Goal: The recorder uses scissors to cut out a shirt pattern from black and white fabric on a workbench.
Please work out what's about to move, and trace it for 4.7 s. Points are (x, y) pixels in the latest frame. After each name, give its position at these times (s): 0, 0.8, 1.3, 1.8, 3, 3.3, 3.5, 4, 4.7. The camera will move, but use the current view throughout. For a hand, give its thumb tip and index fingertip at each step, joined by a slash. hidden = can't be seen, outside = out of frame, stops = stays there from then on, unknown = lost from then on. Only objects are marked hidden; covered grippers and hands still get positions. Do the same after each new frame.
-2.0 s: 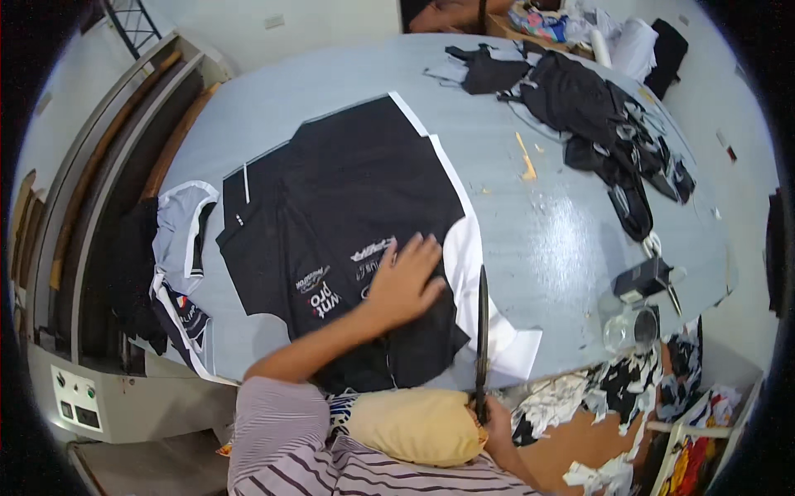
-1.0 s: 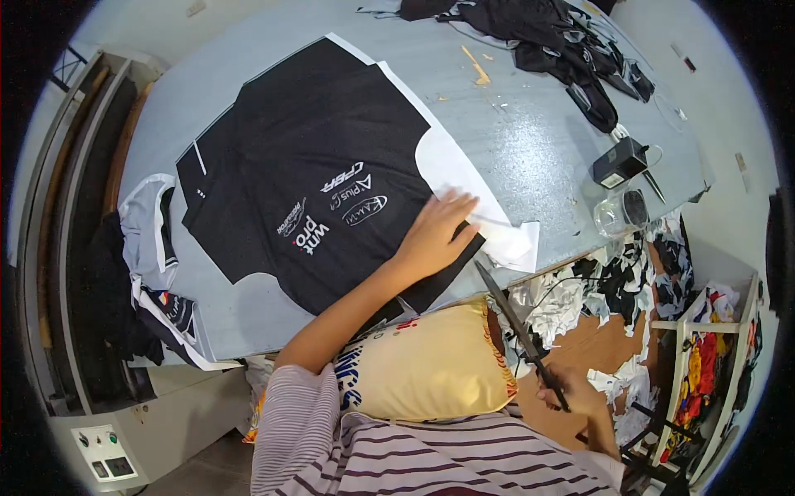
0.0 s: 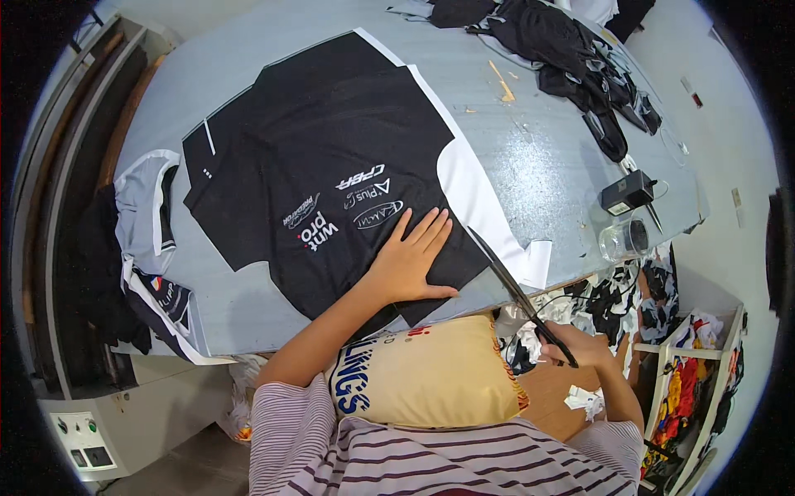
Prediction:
large black tailor's scissors: (524, 303) (531, 306) (531, 304) (539, 306) (502, 293) (501, 288) (502, 289) (503, 293) (495, 279)
right hand: (536, 350)/(547, 346) (541, 343)/(558, 348) (547, 348)/(560, 351) (562, 351)/(571, 352) (511, 334)/(524, 339) (515, 332)/(523, 338) (515, 332)/(524, 341) (511, 333)/(526, 346) (499, 322)/(521, 328)

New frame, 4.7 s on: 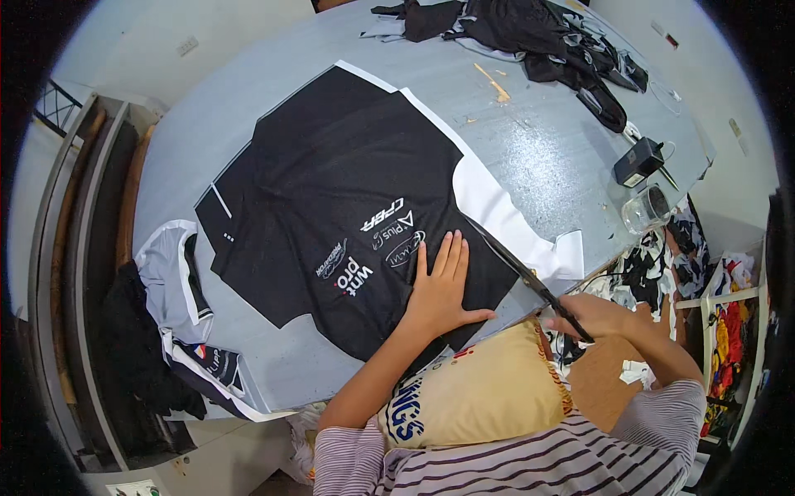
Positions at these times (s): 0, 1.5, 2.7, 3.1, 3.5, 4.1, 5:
large black tailor's scissors: (533, 281) (529, 287) (553, 243) (545, 195) (538, 202) (555, 183) (556, 185)
black and white shirt fabric with logos: (355, 216) (355, 216) (355, 216) (355, 216) (355, 210) (345, 254) (352, 260)
right hand: (545, 323)/(566, 323) (541, 326)/(551, 335) (550, 288)/(545, 301) (530, 218)/(520, 231) (524, 229)/(515, 238) (555, 212)/(549, 225) (557, 212)/(551, 227)

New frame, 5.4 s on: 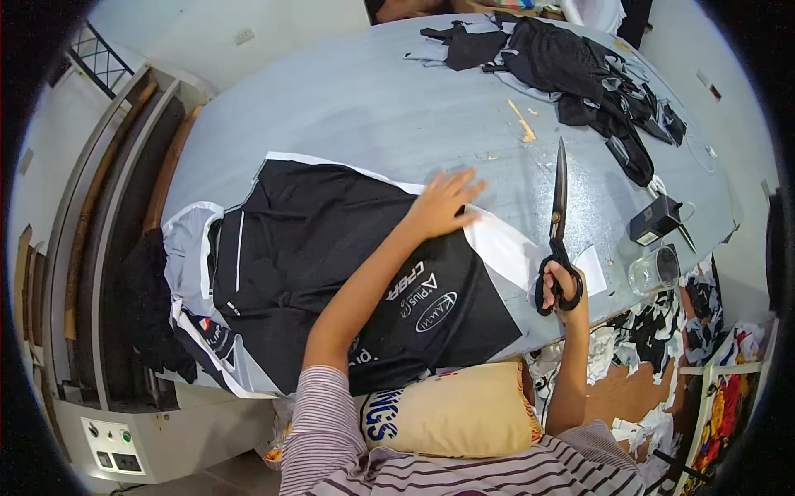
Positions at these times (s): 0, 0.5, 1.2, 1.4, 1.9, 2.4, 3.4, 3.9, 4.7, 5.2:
large black tailor's scissors: (558, 231) (551, 234) (557, 341) (554, 327) (534, 319) (527, 320) (518, 315) (518, 308) (518, 304) (506, 289)
left hand: (474, 215)/(484, 183) (467, 240)/(468, 222) unknown
right hand: (555, 263)/(546, 274) (550, 269)/(542, 279) (579, 401)/(588, 382) (577, 377)/(585, 368) (547, 361)/(565, 366) (539, 363)/(557, 370) (525, 357)/(542, 367) (525, 343)/(545, 358) (524, 345)/(540, 359) (508, 329)/(529, 346)

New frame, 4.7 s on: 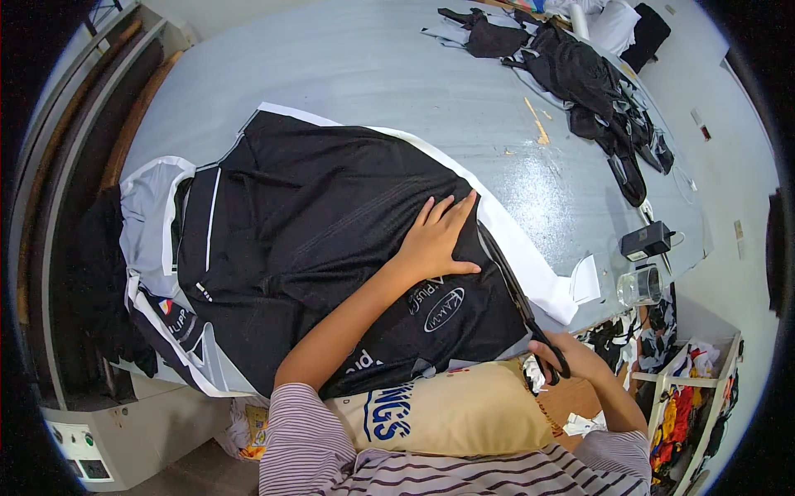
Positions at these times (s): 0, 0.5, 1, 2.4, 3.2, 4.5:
large black tailor's scissors: (522, 304) (514, 288) (511, 293) (508, 277) (516, 276) (531, 339)
left hand: (475, 271)/(471, 193) (462, 230)/(475, 184) (461, 238)/(475, 181) unknown
right hand: (529, 345)/(538, 358) (517, 329)/(530, 345) (512, 330)/(526, 351) (510, 316)/(524, 335) (516, 317)/(526, 335) (541, 387)/(550, 386)

